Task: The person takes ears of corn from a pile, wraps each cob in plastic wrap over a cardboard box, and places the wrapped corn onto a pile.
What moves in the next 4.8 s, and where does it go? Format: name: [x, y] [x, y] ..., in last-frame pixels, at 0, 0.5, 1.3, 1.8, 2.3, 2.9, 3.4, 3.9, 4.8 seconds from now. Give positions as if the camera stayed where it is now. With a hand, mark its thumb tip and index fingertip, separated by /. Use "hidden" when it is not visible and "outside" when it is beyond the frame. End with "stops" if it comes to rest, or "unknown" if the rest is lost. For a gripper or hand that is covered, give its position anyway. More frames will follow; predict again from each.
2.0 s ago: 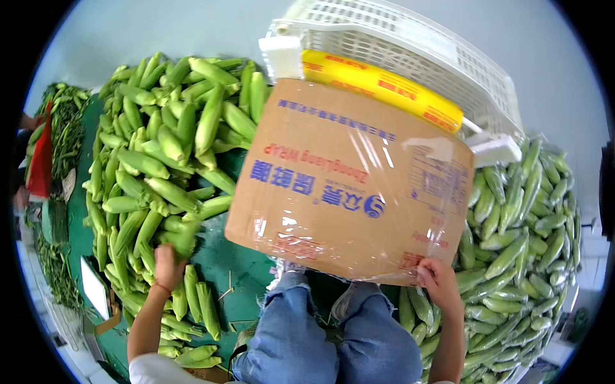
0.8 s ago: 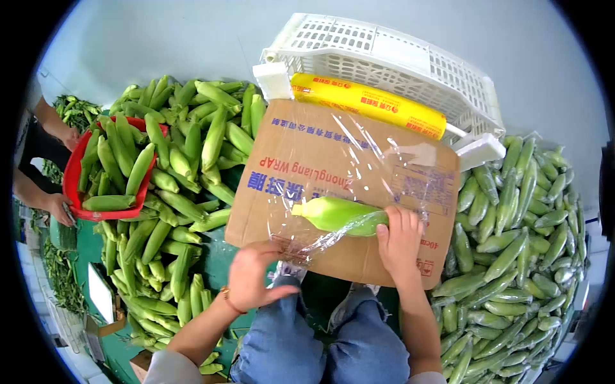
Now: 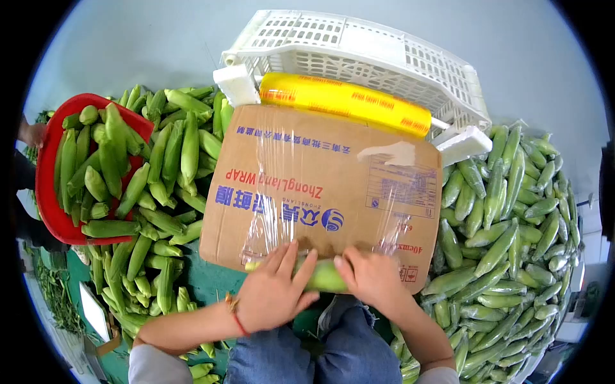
green ear of corn: [317, 275] [320, 209] [315, 265] [343, 272] [442, 259] hidden hidden hidden hidden
left hand: [314, 294]/[313, 254] [320, 183]/[325, 143] [283, 207]/[293, 161] [265, 227]/[273, 207] [382, 310]/[402, 255] [279, 185]/[277, 166] [230, 295]/[220, 289] [273, 206]/[271, 200] [291, 273]/[309, 250]
right hand: [337, 260]/[350, 257] [321, 229]/[329, 197] [348, 249]/[284, 290] [399, 268]/[416, 237] [423, 272]/[418, 244] [411, 222]/[422, 201] [401, 263]/[403, 261] [408, 262]/[407, 257] [389, 288]/[392, 290]

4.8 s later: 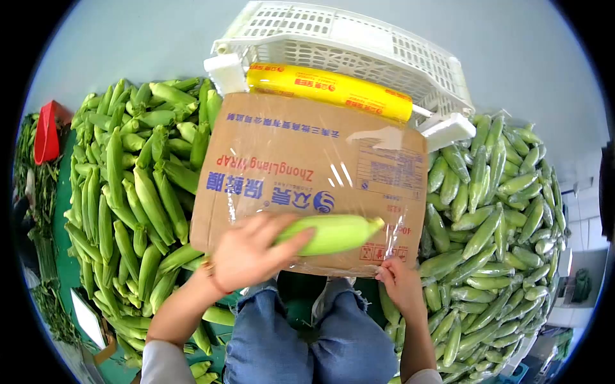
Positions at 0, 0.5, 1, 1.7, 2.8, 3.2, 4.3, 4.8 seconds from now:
green ear of corn: [322, 234] [323, 216] [318, 213] [322, 204] [303, 228] [340, 276] hidden hidden
left hand: [288, 256]/[307, 230] [261, 251]/[266, 243] [270, 238]/[265, 234] [312, 188]/[302, 144] [268, 166]/[273, 157] [311, 277]/[323, 267] [270, 164]/[271, 143] [213, 268]/[214, 266]
right hand: [382, 269]/[385, 271] [337, 226]/[354, 203] [336, 211]/[351, 201] [326, 225]/[336, 190] [336, 255]/[312, 244] [361, 237]/[361, 197] [377, 197]/[381, 180] [399, 260]/[399, 260]

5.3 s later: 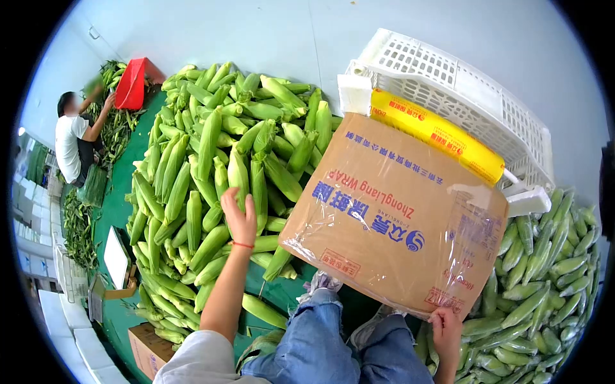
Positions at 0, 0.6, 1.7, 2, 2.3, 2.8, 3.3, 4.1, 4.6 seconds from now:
green ear of corn: [238, 178] [248, 181] [402, 247] [392, 278] [406, 237] [407, 228] [418, 303] [411, 304] [482, 291]
left hand: [251, 198]/[237, 188] [252, 211]/[248, 173] [414, 211]/[410, 209] [405, 288]/[416, 250] [425, 234]/[418, 225] [412, 201]/[428, 169] [435, 234]/[448, 200] [370, 271]/[370, 294] [428, 320]/[459, 288]
right hand: [435, 317]/[436, 316] [439, 318]/[439, 316] [433, 250]/[442, 247] [422, 268]/[428, 267] [418, 261]/[438, 239] [414, 246]/[428, 219] [420, 327]/[428, 301] [485, 290]/[495, 267] [476, 298]/[473, 285]

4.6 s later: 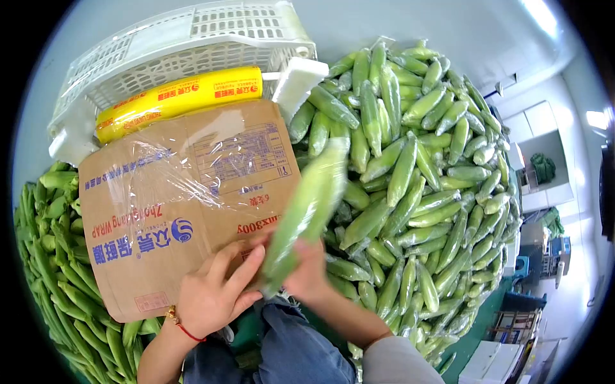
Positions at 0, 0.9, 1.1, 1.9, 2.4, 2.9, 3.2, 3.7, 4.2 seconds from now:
green ear of corn: [92, 284] [92, 284] [92, 284] [75, 262] [165, 258] [169, 254] [173, 297] [161, 287] [151, 240]
yellow roll of plastic wrap: [179, 99] [157, 109] [155, 107] [155, 107] [155, 107] [155, 107] [149, 112] [157, 106] [175, 100]
left hand: [249, 299]/[244, 248] [127, 310]/[123, 309] [143, 330]/[133, 327] [107, 300]/[70, 260] [183, 279]/[155, 243] [165, 222]/[163, 220] [204, 302]/[178, 259] [182, 288]/[166, 264] [164, 200]/[156, 155]
right hand: [283, 239]/[274, 223] [291, 248]/[293, 249] [285, 263]/[287, 262] [277, 264]/[278, 263] [206, 254]/[209, 223] [194, 234]/[202, 220] [197, 271]/[206, 251] [207, 297]/[191, 260] [176, 254]/[165, 217]

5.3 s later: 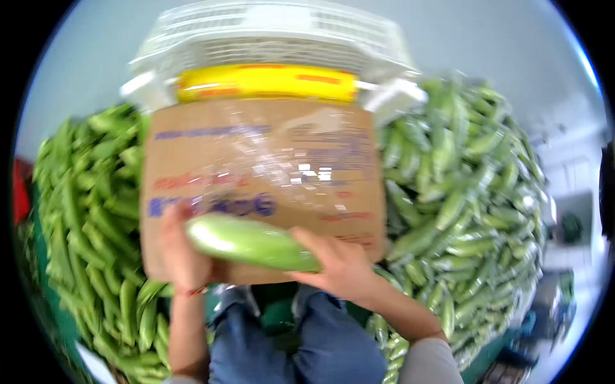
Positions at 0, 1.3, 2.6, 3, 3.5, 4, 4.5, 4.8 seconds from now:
green ear of corn: hidden hidden [139, 284] [281, 248] [252, 218] [271, 247] [262, 223] [257, 208]
left hand: [189, 213]/[192, 209] [205, 241]/[198, 211] [147, 294]/[143, 287] [243, 269]/[257, 238] [215, 271]/[203, 253] [252, 252]/[236, 228] [254, 223]/[246, 209] [247, 194]/[236, 150]
right hand: [296, 268]/[299, 232] [423, 205]/[428, 186] [343, 266]/[347, 265] [347, 270]/[350, 267] [281, 226]/[295, 198] [277, 233]/[296, 224] [278, 245]/[271, 208] [269, 238]/[262, 197]

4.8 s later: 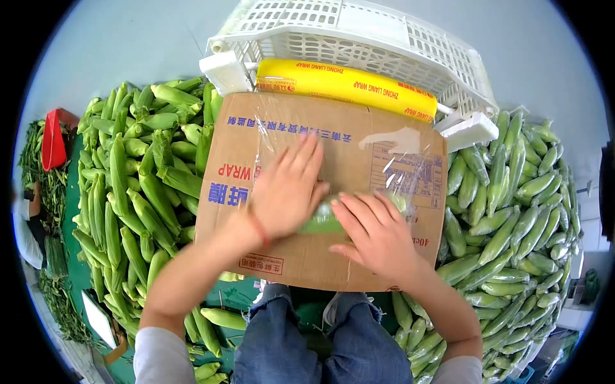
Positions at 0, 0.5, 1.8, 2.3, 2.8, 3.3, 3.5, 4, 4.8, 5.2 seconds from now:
green ear of corn: [332, 215] [315, 314] [368, 302] [503, 262] hidden hidden hidden hidden hidden hidden
green ear of corn: hidden hidden hidden hidden hidden [125, 262] [125, 262] [123, 237] [335, 236] [321, 231]
left hand: [322, 198]/[319, 153] [322, 180]/[332, 131] [299, 299]/[310, 278] [344, 288]/[359, 250] [273, 220]/[269, 191] [225, 271]/[223, 271] [197, 279]/[188, 272] [131, 239]/[123, 230] [310, 275]/[305, 247] [304, 192]/[302, 190]
right hand: [336, 246]/[341, 206] [342, 322]/[344, 289] [430, 276]/[427, 256] [505, 260]/[495, 253] [433, 238]/[439, 220] [425, 266]/[424, 265] [409, 280]/[409, 281] [407, 280]/[406, 280] [356, 237]/[369, 218] [358, 216]/[364, 215]

